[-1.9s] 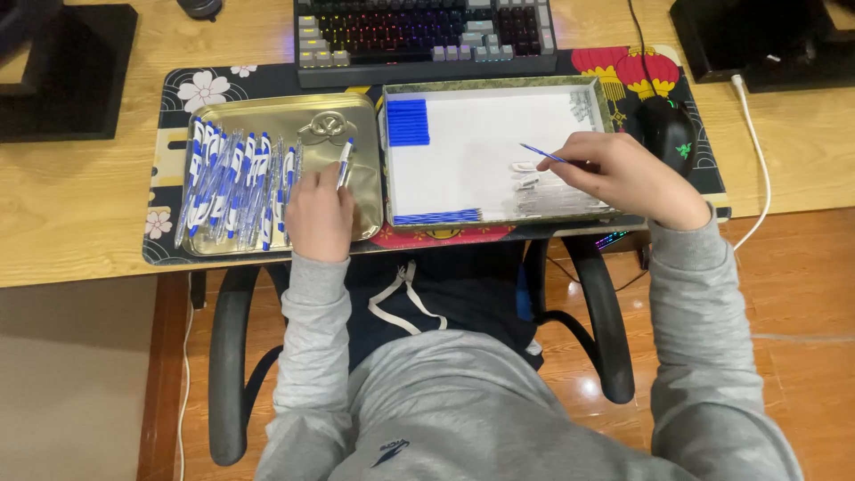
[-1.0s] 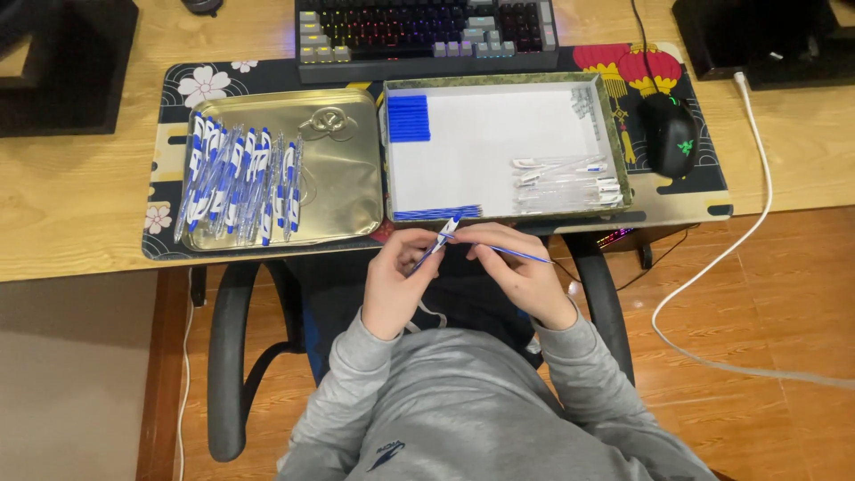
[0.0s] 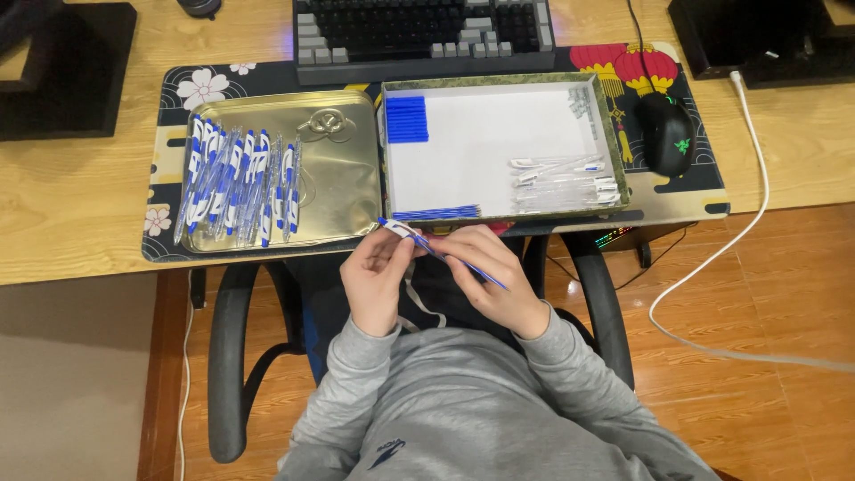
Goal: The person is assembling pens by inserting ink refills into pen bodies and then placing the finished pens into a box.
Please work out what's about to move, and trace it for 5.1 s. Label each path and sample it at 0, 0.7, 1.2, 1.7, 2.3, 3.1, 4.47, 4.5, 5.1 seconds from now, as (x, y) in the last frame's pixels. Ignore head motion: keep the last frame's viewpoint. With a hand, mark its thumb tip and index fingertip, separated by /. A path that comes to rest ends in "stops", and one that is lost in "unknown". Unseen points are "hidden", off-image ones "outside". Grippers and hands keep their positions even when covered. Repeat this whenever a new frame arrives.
blue ink refill: (477, 271) (472, 276) (489, 264) (497, 237) (508, 250) (497, 101) (419, 84) (419, 84) (424, 96)
clear pen with white clip: (418, 242) (424, 246) (428, 248) (438, 258) (450, 262) (431, 269) (437, 268) (437, 268) (436, 256)
blue pen plunger: hidden hidden hidden hidden (465, 251) (438, 131) (407, 102) stops
left hand: (411, 240)/(407, 227) (424, 247)/(415, 228) (427, 252)/(419, 237) (446, 265)/(436, 247) (458, 269)/(450, 249) (433, 263)/(442, 247) (440, 264)/(449, 250) (440, 264)/(449, 250) (437, 259)/(441, 247)
right hand: (447, 256)/(432, 245) (447, 258)/(430, 245) (455, 252)/(437, 247) (468, 241)/(446, 256) (464, 251)/(456, 243) (453, 136)/(459, 135) (434, 95)/(438, 106) (432, 95)/(436, 105) (421, 101)/(447, 128)

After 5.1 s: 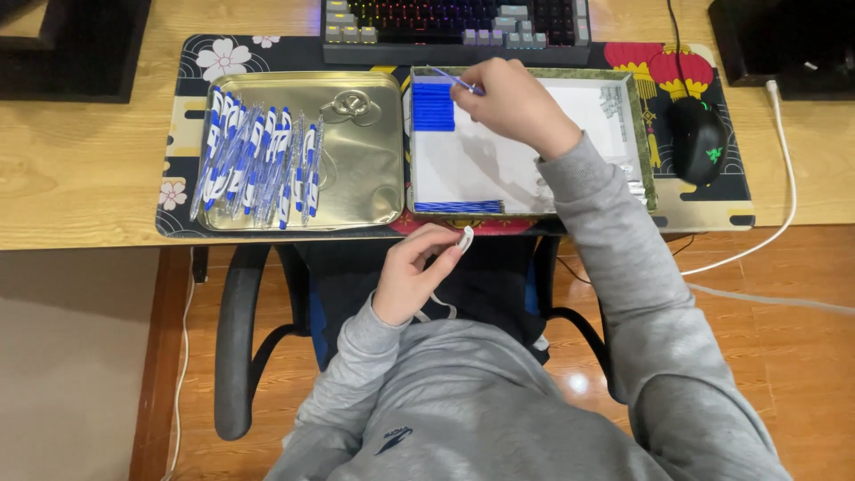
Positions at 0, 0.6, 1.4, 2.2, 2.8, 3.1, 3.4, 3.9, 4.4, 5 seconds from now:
blue ink refill: (457, 80) (505, 208) (642, 79) (628, 66) (624, 61) (622, 76) (621, 92) (631, 127) (604, 165) (605, 146)
clear pen with white clip: (458, 249) (452, 219) (583, 85) hidden hidden hidden (614, 73) (610, 136) (597, 188) (583, 186)
left hand: (459, 251)/(464, 239) (401, 218)/(405, 209) (428, 230)/(434, 228) (419, 204)/(422, 193) (416, 203)/(419, 190) (413, 196)/(415, 187) (461, 204)/(444, 188) (465, 213)/(448, 188) (453, 208)/(442, 181) (395, 188)/(387, 167)
right hand: (453, 86)/(478, 116) (486, 236)/(472, 218) (575, 83)/(569, 85) (652, 46)/(676, 52) (620, 84)/(642, 85) (645, 66)/(659, 68) (618, 104)/(627, 117) (622, 142)/(607, 134) (597, 191)/(598, 196) (590, 170)/(593, 174)

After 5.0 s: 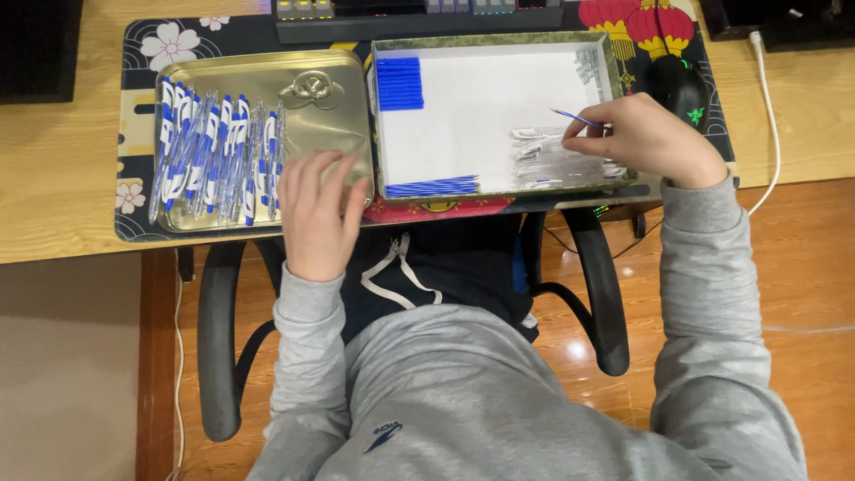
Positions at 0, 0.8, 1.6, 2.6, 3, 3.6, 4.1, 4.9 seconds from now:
blue ink refill: (581, 119) (572, 121) (548, 103) (511, 216) (473, 260) (486, 230) (496, 202) (454, 42)
clear pen with white clip: (279, 163) (283, 159) (292, 135) (416, 233) (419, 223) (426, 241) (430, 231) (446, 235)
blue pen plunger: hidden hidden hidden hidden hidden hidden (436, 231) (415, 70)
left hand: (362, 179)/(352, 157) (301, 165)/(289, 155) (285, 169)/(277, 143) (398, 217)/(401, 203) (411, 217)/(409, 206) (437, 241)/(423, 228) (441, 238)/(428, 224) (448, 243)/(447, 229)
right hand: (567, 146)/(571, 149) (564, 151)/(561, 141) (537, 109)/(524, 109) (487, 210)/(455, 200) (437, 242)/(422, 232) (449, 231)/(436, 233) (471, 212)/(449, 213) (432, 67)/(438, 62)

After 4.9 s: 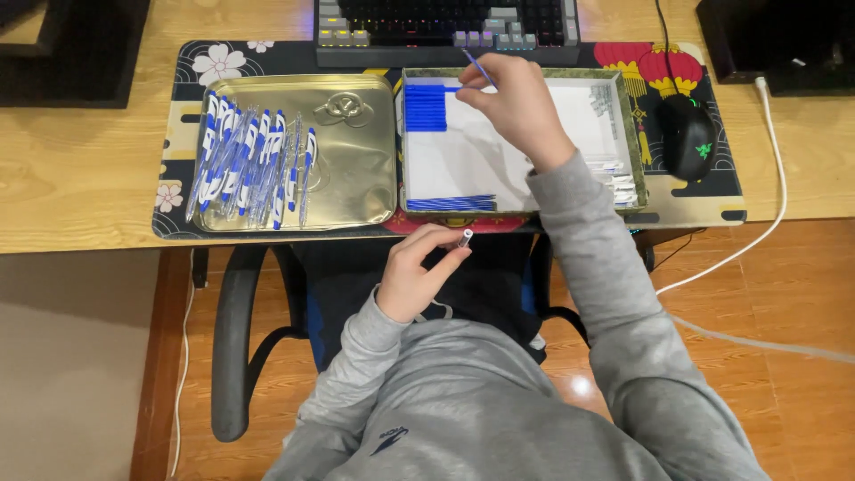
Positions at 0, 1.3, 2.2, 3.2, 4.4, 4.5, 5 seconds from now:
blue ink refill: (480, 68) (440, 77) (487, 205) (517, 135) (608, 78) (614, 72) (623, 108)
clear pen with white clip: (464, 242) (468, 244) (438, 212) (500, 146) (608, 76) (611, 65) (606, 105)
blue pen plunger: (445, 90) (426, 86) (429, 84) (429, 84) hidden hidden hidden
blue ink refill: hidden hidden hidden (440, 192) (458, 197) (459, 196) (453, 193)
left hand: (465, 250)/(465, 237) (468, 252)/(469, 242) (394, 217)/(399, 204) (418, 222)/(425, 215) (415, 207)/(419, 194) (415, 207)/(419, 196) (397, 214)/(406, 204)
right hand: (458, 89)/(464, 85) (457, 85)/(461, 107) (482, 227)/(461, 203) (471, 150)/(471, 157) (608, 97)/(628, 111) (614, 86)/(633, 104) (605, 123)/(603, 83)

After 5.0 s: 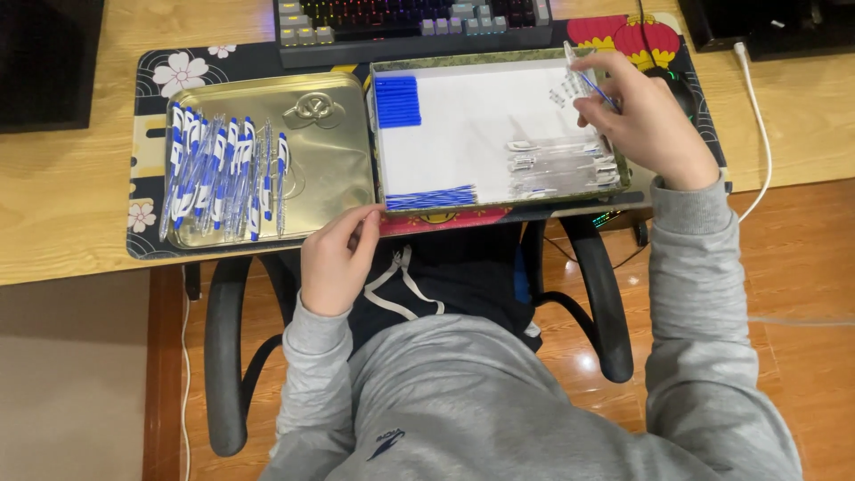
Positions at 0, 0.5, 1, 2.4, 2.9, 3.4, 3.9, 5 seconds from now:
blue ink refill: (597, 90) (578, 138) (546, 86) (557, 82) (587, 80) (599, 77) (586, 91) (496, 172)
clear pen with white clip: (581, 87) (564, 181) (557, 184) hidden hidden hidden hidden hidden
clear pen with white clip: (281, 182) (281, 182) (281, 182) (281, 182) (281, 182) (281, 182) (283, 181) (408, 228)
left hand: (373, 217)/(382, 206) (353, 217)/(362, 210) (352, 217)/(360, 210) (377, 214)/(377, 201) (413, 220)/(414, 200) (380, 214)/(377, 198) (282, 191)/(278, 184) (392, 236)/(393, 217)
right hand: (579, 106)/(574, 65) (570, 168)/(571, 169) (545, 107)/(554, 115) (566, 89)/(575, 92) (602, 93)/(609, 90) (592, 93)/(605, 92) (590, 103)/(616, 121) (475, 183)/(464, 157)

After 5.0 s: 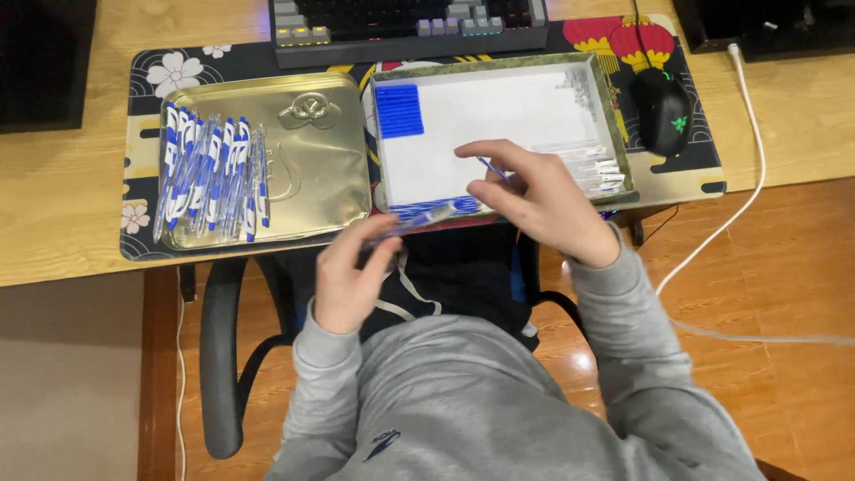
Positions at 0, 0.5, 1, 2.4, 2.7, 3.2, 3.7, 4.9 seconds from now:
blue ink refill: (496, 170) (496, 219) (493, 276) (505, 237) (508, 96) (409, 67) (396, 80) (479, 182)
clear pen with white clip: (407, 226) (457, 268) (443, 246) (442, 253) (441, 261) (444, 260) (452, 256) (435, 211)
blue pen plunger: hidden hidden hidden (451, 241) (446, 123) (398, 88) (396, 88) (395, 94)
left hand: (392, 235)/(393, 215) (457, 266)/(466, 257) (437, 246)/(440, 235) (446, 255)/(446, 242) (442, 253)/(454, 243) (446, 255)/(457, 242) (453, 258)/(465, 248) (382, 225)/(386, 209)
right hand: (475, 181)/(464, 155) (479, 220)/(459, 215) (454, 257)/(438, 250) (455, 233)/(447, 226) (461, 126)/(461, 121) (418, 92)/(419, 94) (410, 95)/(411, 100) (446, 211)/(431, 200)

